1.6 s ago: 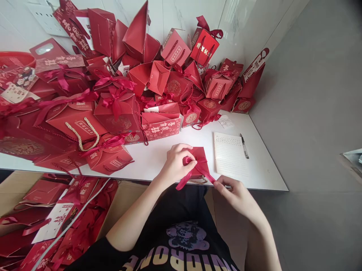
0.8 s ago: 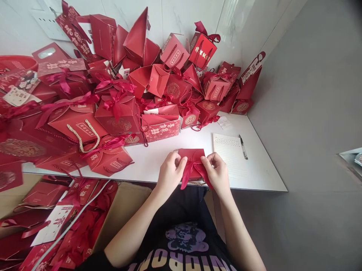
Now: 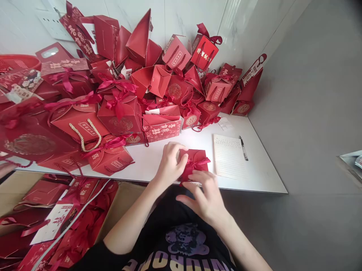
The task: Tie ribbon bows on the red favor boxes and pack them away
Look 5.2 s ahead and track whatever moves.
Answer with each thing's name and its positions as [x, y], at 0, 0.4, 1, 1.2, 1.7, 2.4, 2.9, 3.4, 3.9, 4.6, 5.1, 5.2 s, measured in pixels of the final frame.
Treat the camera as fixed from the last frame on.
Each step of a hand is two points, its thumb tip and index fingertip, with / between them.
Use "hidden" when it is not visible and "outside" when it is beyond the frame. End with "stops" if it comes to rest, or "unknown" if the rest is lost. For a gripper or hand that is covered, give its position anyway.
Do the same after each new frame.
left hand: [185, 155]/[187, 153] [189, 159]/[196, 165] [196, 164]/[196, 166] [196, 164]/[196, 166] [196, 164]/[196, 165] [197, 164]/[196, 165] [192, 154]/[183, 163] [187, 158]/[184, 165] [185, 157]/[183, 165] [193, 170]/[185, 162] [184, 172]/[181, 163] [178, 167]/[177, 163]
right hand: [186, 189]/[188, 182] [191, 186]/[185, 184] [190, 189]/[185, 188] [188, 192]/[182, 193] [216, 174]/[215, 186] [224, 179]/[226, 189] [210, 151]/[211, 162] [205, 157]/[207, 165] [209, 156]/[212, 166] [208, 169]/[208, 155] [213, 176]/[208, 157] [214, 180]/[209, 159]

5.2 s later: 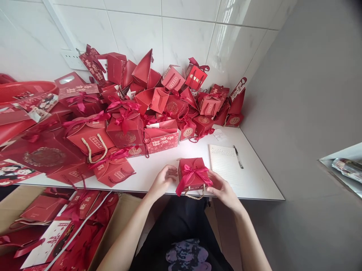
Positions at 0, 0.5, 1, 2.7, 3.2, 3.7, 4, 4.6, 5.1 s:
red favor box with ribbon bow: [193, 175] [195, 174] [211, 177] [196, 195] [197, 192] [198, 189] stops
left hand: [177, 175]/[176, 172] [187, 166]/[183, 170] [206, 191]/[206, 199] [184, 186]/[187, 181] [191, 182]/[193, 177] [191, 181]/[194, 179] [191, 179]/[195, 180] [196, 188]/[198, 188] [197, 189]/[199, 189]
right hand: [211, 187]/[206, 168] [198, 189]/[201, 153] [201, 190]/[239, 165] unknown

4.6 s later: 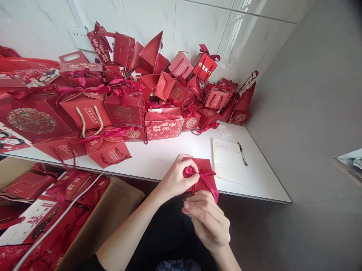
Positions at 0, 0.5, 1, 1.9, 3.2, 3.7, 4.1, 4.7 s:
right hand: [189, 206]/[185, 207] [182, 210]/[174, 213] [179, 213]/[172, 216] [206, 172]/[205, 168] [215, 171]/[209, 172] [221, 173]/[217, 170] [211, 166]/[212, 172] [213, 172]/[209, 174]

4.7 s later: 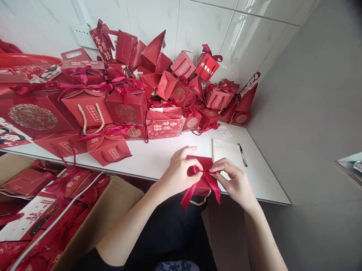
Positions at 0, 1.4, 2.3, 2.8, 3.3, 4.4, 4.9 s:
left hand: [199, 173]/[201, 173] [190, 163]/[188, 169] [187, 161]/[185, 170] [192, 160]/[191, 162] [190, 161]/[191, 164] [194, 160]/[192, 167] [194, 156]/[194, 164]
right hand: [213, 172]/[209, 174] [214, 163]/[209, 174] [211, 166]/[212, 166] [213, 167]/[209, 165] [189, 190]/[187, 180] [195, 186]/[190, 182] [196, 187]/[191, 183]

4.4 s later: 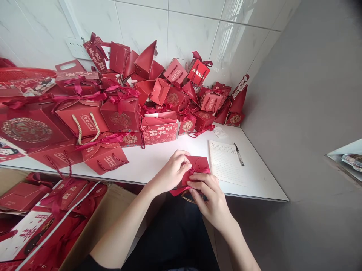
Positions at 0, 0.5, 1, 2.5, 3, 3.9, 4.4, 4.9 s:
left hand: [190, 162]/[188, 170] [190, 159]/[191, 167] [194, 167]/[188, 171] [198, 169]/[195, 171] [198, 172]/[197, 172] [197, 173]/[197, 172] [196, 170]/[201, 172] [197, 170]/[204, 173]
right hand: [192, 189]/[187, 185] [193, 190]/[188, 186] [195, 188]/[191, 186] [231, 185]/[218, 191] [209, 167]/[210, 172] [207, 167]/[212, 169] [201, 163]/[204, 166] [200, 154]/[200, 158]

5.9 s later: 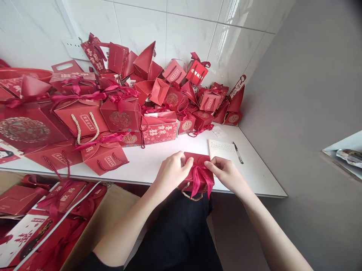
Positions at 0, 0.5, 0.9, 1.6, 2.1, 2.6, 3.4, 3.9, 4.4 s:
red favor box with ribbon bow: [196, 173] [197, 173] [200, 173] [202, 169] [202, 170] [202, 170] [215, 174] [224, 183] [224, 185]
left hand: [191, 159]/[183, 167] [187, 159]/[183, 168] [191, 159]/[184, 168] [192, 158]/[184, 166] [194, 157]/[185, 164] [199, 173]/[192, 164] [205, 178]/[205, 180] unknown
right hand: [204, 160]/[213, 172] [208, 164]/[213, 175] [215, 164]/[215, 171] [193, 197]/[190, 195] [221, 193]/[222, 183] [209, 183]/[216, 155] [210, 189]/[243, 161] [221, 200]/[271, 169] [221, 200]/[267, 171]

